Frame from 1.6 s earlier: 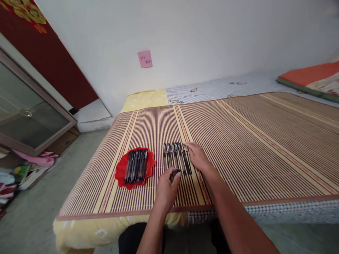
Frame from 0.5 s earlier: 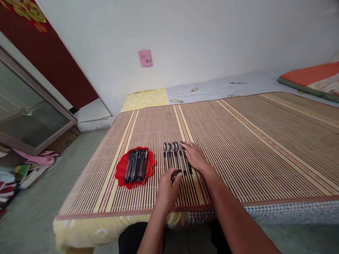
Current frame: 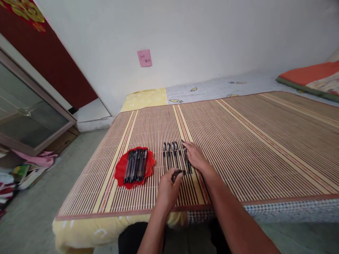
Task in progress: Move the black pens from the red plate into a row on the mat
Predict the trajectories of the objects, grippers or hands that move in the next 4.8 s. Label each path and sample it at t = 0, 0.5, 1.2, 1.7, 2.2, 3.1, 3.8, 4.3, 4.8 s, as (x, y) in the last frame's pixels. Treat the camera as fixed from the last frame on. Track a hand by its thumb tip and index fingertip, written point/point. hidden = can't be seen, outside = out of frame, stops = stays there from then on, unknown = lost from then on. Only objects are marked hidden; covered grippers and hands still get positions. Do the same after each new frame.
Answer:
left hand: (181, 173)/(184, 173) (190, 180)/(192, 169) (192, 181)/(192, 169) (189, 181)/(190, 170) (191, 181)/(192, 172) (190, 182)/(191, 171) (191, 183)/(192, 173) (190, 182)/(191, 171) (189, 181)/(191, 171)
right hand: (188, 150)/(182, 143) (190, 154)/(187, 149) (185, 155)/(183, 150) (187, 153)/(183, 150) (187, 153)/(182, 149) (187, 152)/(180, 145) (187, 151)/(180, 145) (187, 153)/(182, 152) (186, 152)/(181, 151)

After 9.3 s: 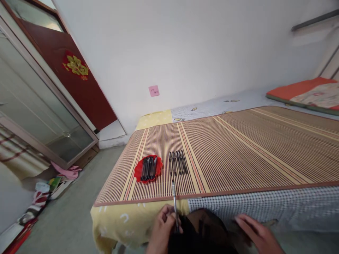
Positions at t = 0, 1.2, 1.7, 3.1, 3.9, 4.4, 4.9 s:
black pen: (175, 205) (190, 222) (193, 223) (185, 215) (182, 210) stops
clear pen cap: (173, 187) (198, 210) (200, 210) (204, 169) (195, 159) (184, 152) (184, 152)
left hand: (177, 211)/(177, 215) (195, 223)/(189, 221) (195, 224)/(196, 232) (185, 214)/(188, 223) (182, 210)/(185, 219) unknown
right hand: (234, 218)/(231, 221) (191, 208)/(196, 214) (194, 209)/(198, 214) (205, 171)/(203, 167) (199, 164)/(195, 161) (186, 155)/(185, 154) (188, 154)/(184, 153)

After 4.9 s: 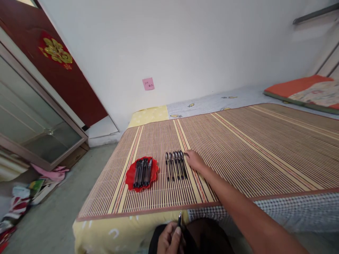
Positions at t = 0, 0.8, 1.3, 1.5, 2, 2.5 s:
black pen: (179, 225) (182, 237) (190, 245) outside (182, 243) (177, 232)
thin black pen refill: hidden hidden (191, 230) (203, 219) (199, 226) (183, 229)
left hand: (179, 224)/(183, 233) (184, 236)/(183, 245) (188, 246)/outside (192, 252)/outside (195, 242)/(188, 244) (172, 227)/(180, 234)
right hand: (187, 155)/(182, 154) (182, 221)/(182, 223) (191, 217)/(189, 219) (211, 196)/(207, 192) (205, 208)/(200, 205) (183, 221)/(186, 225)

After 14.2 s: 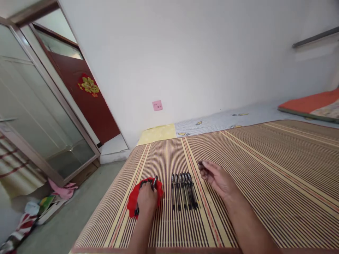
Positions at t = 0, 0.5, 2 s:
black pen: (155, 184) (190, 187) (178, 194)
clear pen cap: (156, 179) (191, 180) (204, 180)
left hand: (154, 187)/(153, 187) (192, 188)/(190, 190) (178, 184)/(179, 187)
right hand: (202, 163)/(199, 163) (191, 176)/(190, 178) (200, 173)/(205, 174)

